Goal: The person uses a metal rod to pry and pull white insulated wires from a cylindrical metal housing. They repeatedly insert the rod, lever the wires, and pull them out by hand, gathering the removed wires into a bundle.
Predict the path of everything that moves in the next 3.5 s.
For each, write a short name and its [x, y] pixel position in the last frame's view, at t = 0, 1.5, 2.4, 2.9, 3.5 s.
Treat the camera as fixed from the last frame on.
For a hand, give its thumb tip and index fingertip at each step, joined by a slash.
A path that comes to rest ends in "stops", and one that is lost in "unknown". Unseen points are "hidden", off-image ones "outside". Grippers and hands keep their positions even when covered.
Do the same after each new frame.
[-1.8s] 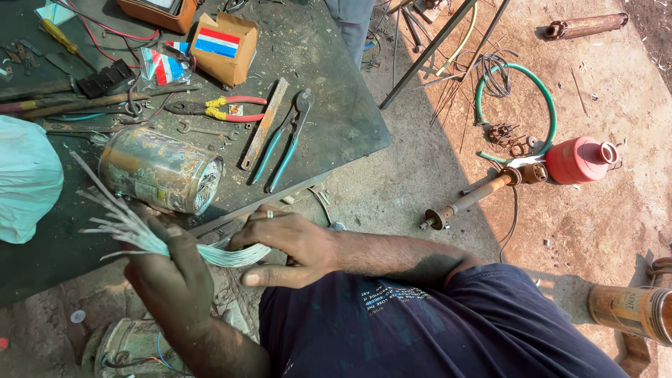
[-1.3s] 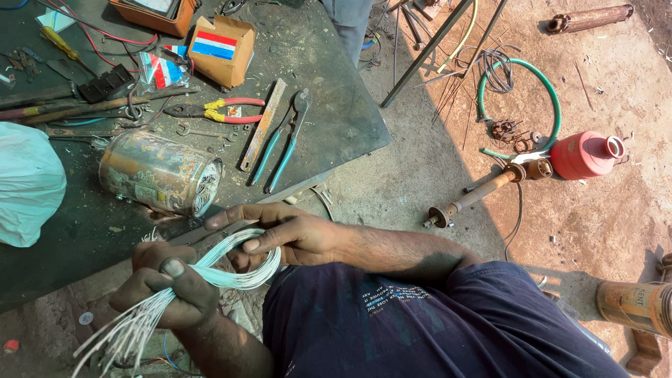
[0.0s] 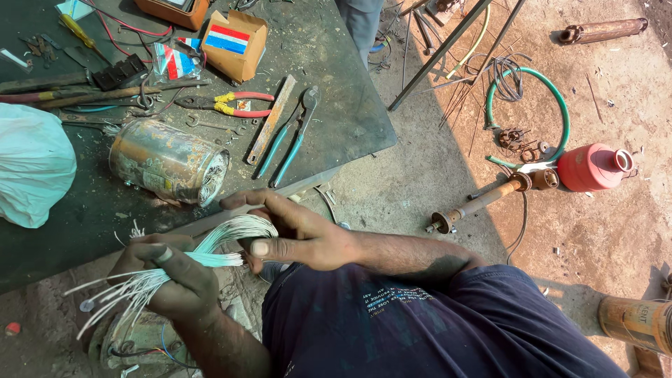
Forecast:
bundle of white insulated wires: [194, 259] [231, 218] [275, 219] [279, 212] [285, 216]
left hand: [161, 245]/[164, 247] [220, 201]/[214, 200] [265, 205]/[261, 201] [277, 199]/[263, 204] [276, 197]/[262, 193]
right hand: [257, 249]/[228, 206] [256, 238]/[252, 218] [287, 249]/[291, 247] [298, 235]/[304, 207] [301, 243]/[290, 232]

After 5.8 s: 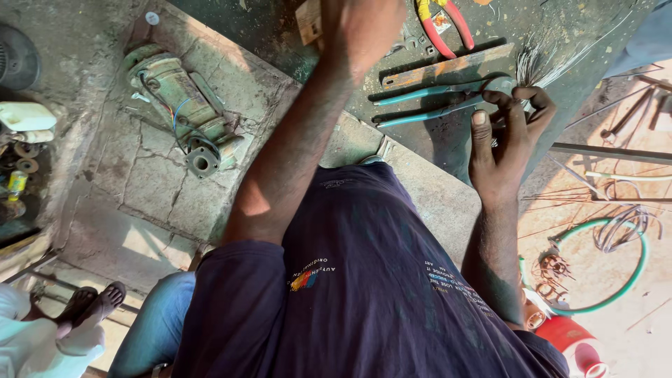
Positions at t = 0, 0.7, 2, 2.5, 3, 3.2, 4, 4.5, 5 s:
rusty cylindrical metal housing: [334, 21] [282, 25] hidden hidden [268, 39] [268, 35] [279, 30] [269, 37] [268, 27]
left hand: outside [300, 10]/outside unknown
right hand: [481, 109]/[490, 101] [403, 97]/[415, 81] [313, 104]/[315, 37] [302, 98]/[304, 42] [298, 100]/[301, 48] [298, 103]/[300, 51] [295, 104]/[288, 49] [292, 111]/[283, 59] [299, 118]/[287, 79]

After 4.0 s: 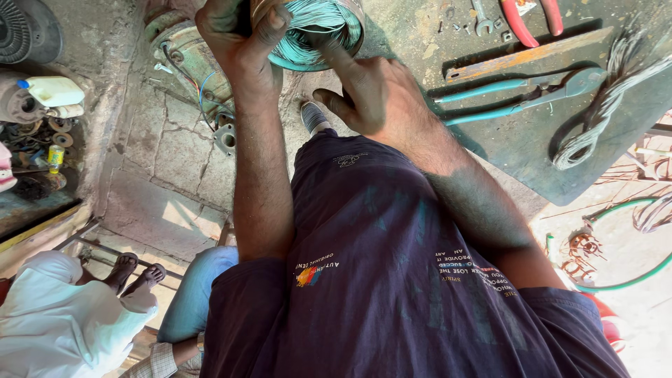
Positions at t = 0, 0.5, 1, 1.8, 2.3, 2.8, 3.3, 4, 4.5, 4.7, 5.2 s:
rusty cylindrical metal housing: [309, 23] [297, 28] [300, 10] outside outside outside outside outside outside outside outside
left hand: [283, 14]/[276, 14] [268, 21]/[264, 23] [276, 6]/outside outside outside outside outside outside outside outside outside
right hand: [315, 95]/[318, 29] [310, 103]/[310, 40] [317, 111]/[311, 62] [403, 74]/[416, 46] [419, 82]/[429, 54] [386, 40]/outside [377, 17]/outside [377, 5]/outside outside outside outside

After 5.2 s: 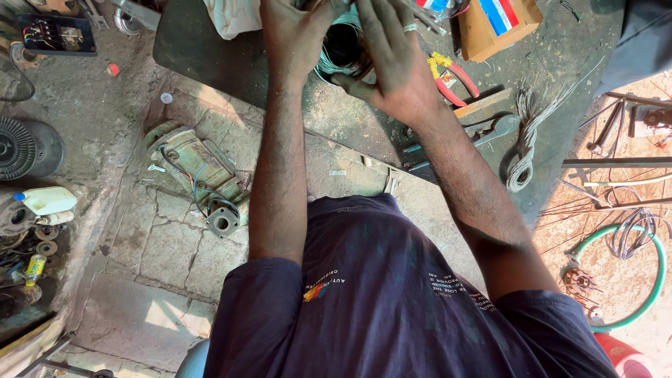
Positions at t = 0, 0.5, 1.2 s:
rusty cylindrical metal housing: [338, 37] [339, 38] [327, 11]
right hand: [334, 82]/outside [343, 57]/outside [336, 70]/outside

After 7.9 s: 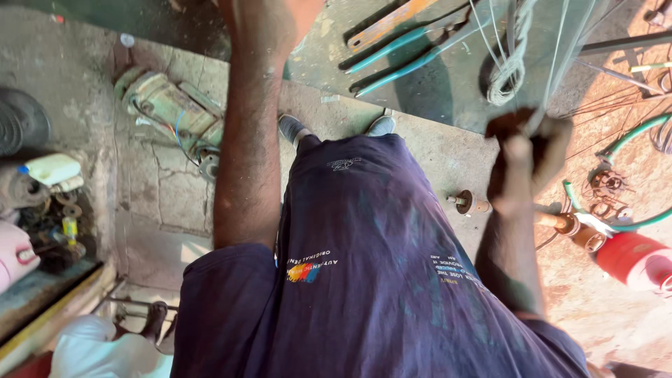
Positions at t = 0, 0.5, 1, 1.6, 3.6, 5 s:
rusty cylindrical metal housing: hidden [293, 8] [286, 18] [265, 7] [283, 20] [322, 13]
loose strands of white wire: [551, 73] hidden hidden outside hidden hidden
right hand: [519, 141]/[522, 131] outside [338, 68]/[339, 57] [327, 75]/[315, 58] outside [355, 76]/[357, 63]

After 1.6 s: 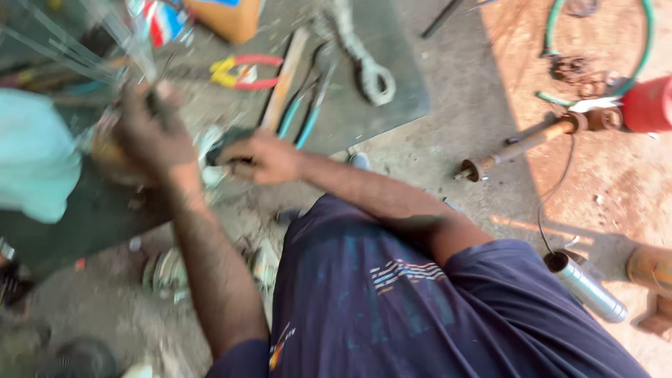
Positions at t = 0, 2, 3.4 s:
rusty cylindrical metal housing: [152, 152] [186, 150] [206, 134]
left hand: [158, 82]/[162, 91] [164, 100]/[171, 112] [161, 88]/[173, 111]
right hand: [234, 171]/[219, 164] [200, 96]/[198, 85] [254, 162]/[251, 153]

